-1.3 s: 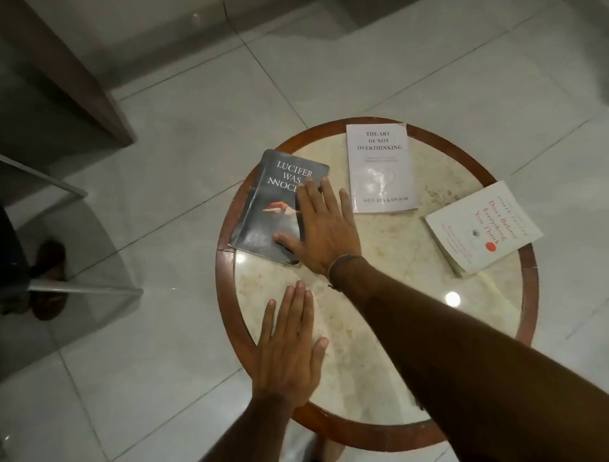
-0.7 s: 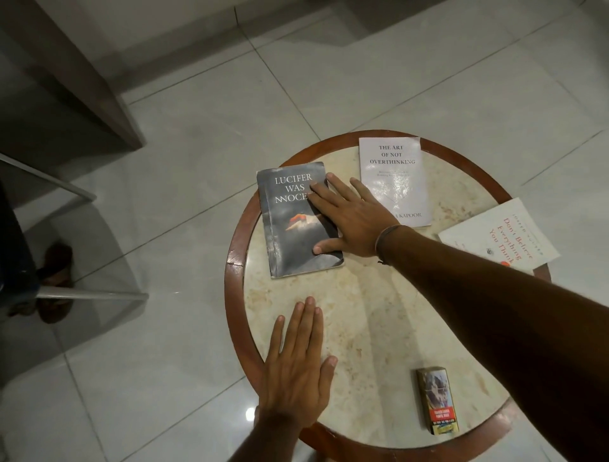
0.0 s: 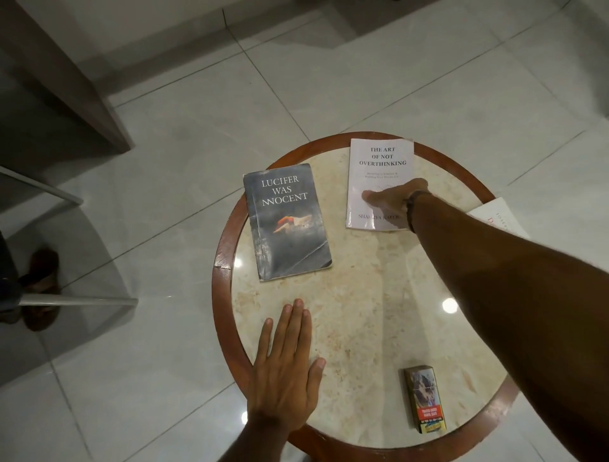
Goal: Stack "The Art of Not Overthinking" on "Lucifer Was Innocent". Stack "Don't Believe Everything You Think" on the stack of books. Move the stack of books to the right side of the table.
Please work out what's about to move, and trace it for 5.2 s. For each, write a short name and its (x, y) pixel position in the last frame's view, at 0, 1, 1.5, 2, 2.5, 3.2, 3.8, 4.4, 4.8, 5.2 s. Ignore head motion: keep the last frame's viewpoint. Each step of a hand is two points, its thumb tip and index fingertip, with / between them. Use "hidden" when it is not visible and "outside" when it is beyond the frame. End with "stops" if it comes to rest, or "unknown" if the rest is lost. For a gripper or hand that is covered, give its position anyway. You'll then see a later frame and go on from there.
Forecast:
dark book "Lucifer Was Innocent": (287, 222) hidden hidden hidden hidden hidden hidden (287, 176) (302, 185) (422, 180)
pale lilac book "The Art of Not Overthinking": (381, 184) (288, 221) (276, 225) (276, 225) (276, 225) hidden hidden (289, 189) (302, 198) hidden
white book "Don't Believe Everything You Think": (499, 218) (499, 218) (499, 218) (496, 240) (326, 182) (281, 220) (286, 219) (289, 225) (298, 234) (409, 250)
left hand: (322, 353)/(305, 310) (323, 354)/(308, 312) (316, 356)/(299, 312) (316, 357)/(300, 312) (316, 356)/(302, 313) (326, 356)/(309, 311) (270, 220)/(258, 202) (266, 242)/(240, 208) (271, 249)/(246, 220) (381, 268)/(369, 235)
right hand: (370, 192)/(394, 185) (305, 223)/(323, 220) (450, 251)/(498, 287) (468, 247)/(475, 244) (344, 210)/(346, 202) (298, 234)/(329, 223) (302, 221)/(320, 211) (313, 234)/(313, 200) (314, 240)/(317, 216) (433, 271)/(431, 259)

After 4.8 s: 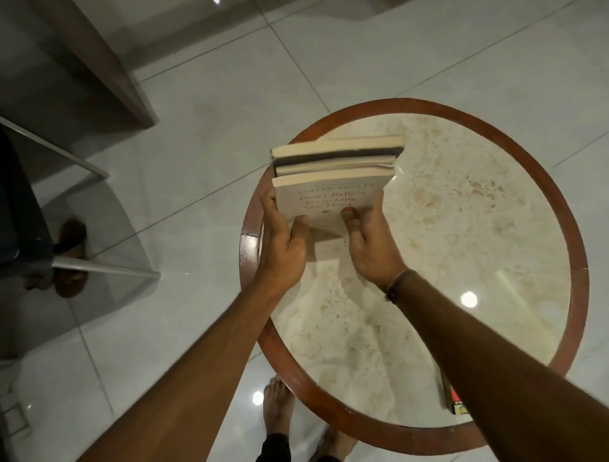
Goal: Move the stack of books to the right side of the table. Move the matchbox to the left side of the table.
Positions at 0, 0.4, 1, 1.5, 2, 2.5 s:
dark book "Lucifer Was Innocent": (338, 148) (475, 144) hidden hidden hidden hidden
white book "Don't Believe Everything You Think": (333, 199) (450, 220) (535, 271) (532, 256) stops
small matchbox with red label: (454, 395) (454, 395) (454, 395) (454, 395) (412, 267) (345, 143)
left hand: (302, 215)/(278, 183) (420, 239)/(408, 205) (515, 282)/(493, 241) (361, 306)/(346, 265) (331, 294)/(316, 255) (340, 308)/(325, 266)
right hand: (349, 207)/(352, 181) (480, 243)/(476, 231) (546, 286)/(569, 302) (491, 381)/(503, 376) (395, 279)/(410, 265) (332, 155)/(350, 136)

